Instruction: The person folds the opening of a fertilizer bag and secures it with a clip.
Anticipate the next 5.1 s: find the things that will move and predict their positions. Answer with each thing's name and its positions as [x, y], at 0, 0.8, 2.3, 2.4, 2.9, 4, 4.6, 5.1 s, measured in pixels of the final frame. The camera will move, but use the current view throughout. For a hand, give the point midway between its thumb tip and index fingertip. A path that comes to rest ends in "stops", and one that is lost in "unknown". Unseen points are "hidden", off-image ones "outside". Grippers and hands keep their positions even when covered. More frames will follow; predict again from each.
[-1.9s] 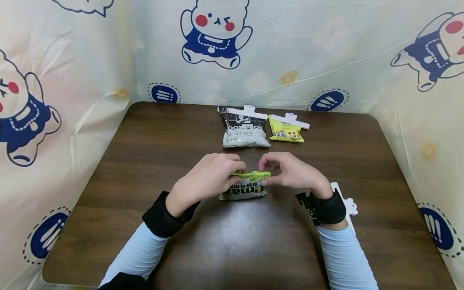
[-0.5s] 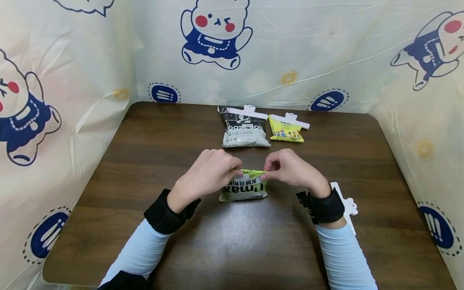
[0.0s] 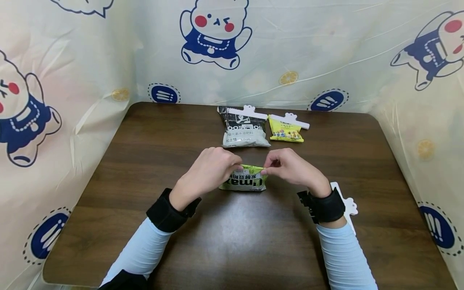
right hand: [257, 174] [245, 173] [240, 175] [242, 176] [251, 177] [254, 175] [247, 174] [246, 176]

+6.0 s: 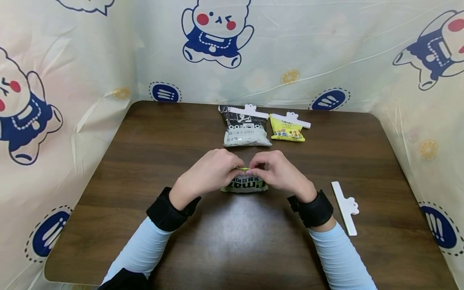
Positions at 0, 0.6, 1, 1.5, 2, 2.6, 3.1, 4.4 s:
white bag clip: [346, 207] [346, 207] [346, 207] [346, 207] [346, 207] [346, 207] [344, 206] [334, 189]
right hand: [242, 174] [256, 176] [255, 173] [256, 174] [270, 174] [323, 178] [331, 186] [337, 185]

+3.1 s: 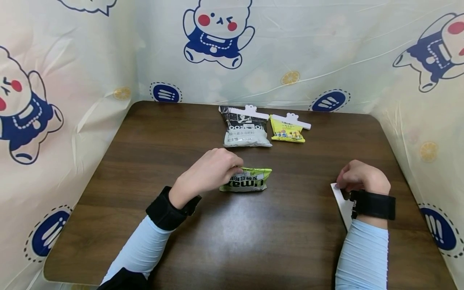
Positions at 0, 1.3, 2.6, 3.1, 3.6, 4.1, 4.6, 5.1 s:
white bag clip: [344, 207] [334, 190] [312, 178] [301, 174] [298, 167] [297, 163] [295, 163] [289, 164]
right hand: [331, 187] [337, 186] [304, 173] [294, 171] [291, 165] [291, 161] [291, 161] [287, 162]

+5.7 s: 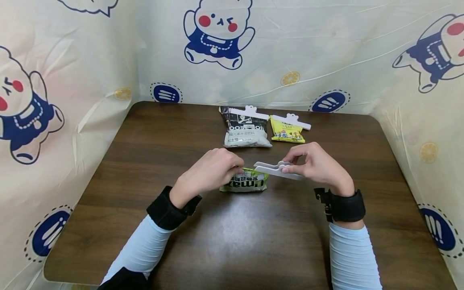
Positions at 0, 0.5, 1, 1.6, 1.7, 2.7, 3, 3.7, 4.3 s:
white bag clip: [278, 170] [272, 171] [272, 169] [271, 169] [271, 169] [263, 168] [263, 168] [257, 167] [255, 166]
left hand: [234, 174] [236, 174] [235, 174] [230, 170] [228, 169] [224, 170] stops
right hand: [277, 169] [269, 172] [268, 172] [267, 171] [267, 171] [258, 170] [258, 170] [251, 171] [250, 169]

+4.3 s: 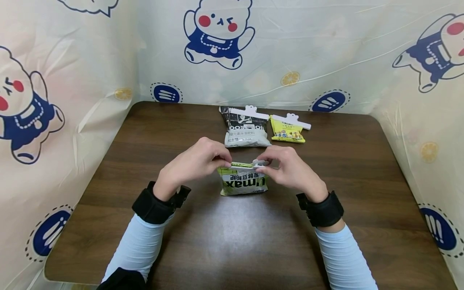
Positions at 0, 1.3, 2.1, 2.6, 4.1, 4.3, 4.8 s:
green and white fertilizer bag: [243, 180] [237, 182] [233, 187] [233, 187] [213, 172] [209, 169] [203, 165]
white bag clip: [255, 166] [247, 164] [246, 170] [246, 172] [224, 159] [221, 157] [214, 152]
left hand: [224, 166] [222, 154] [242, 193] [241, 207] [220, 189] [217, 184] [209, 178]
right hand: [250, 169] [248, 174] [248, 176] [259, 170] unknown

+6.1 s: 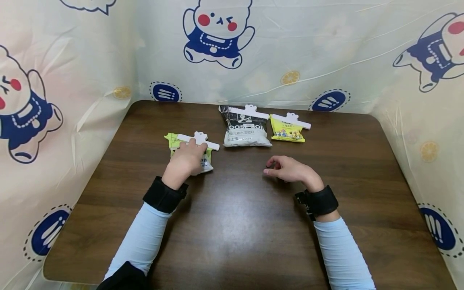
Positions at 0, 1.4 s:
green and white fertilizer bag: [190, 155] [196, 131]
white bag clip: [199, 141] [205, 120]
left hand: [195, 158] [197, 140]

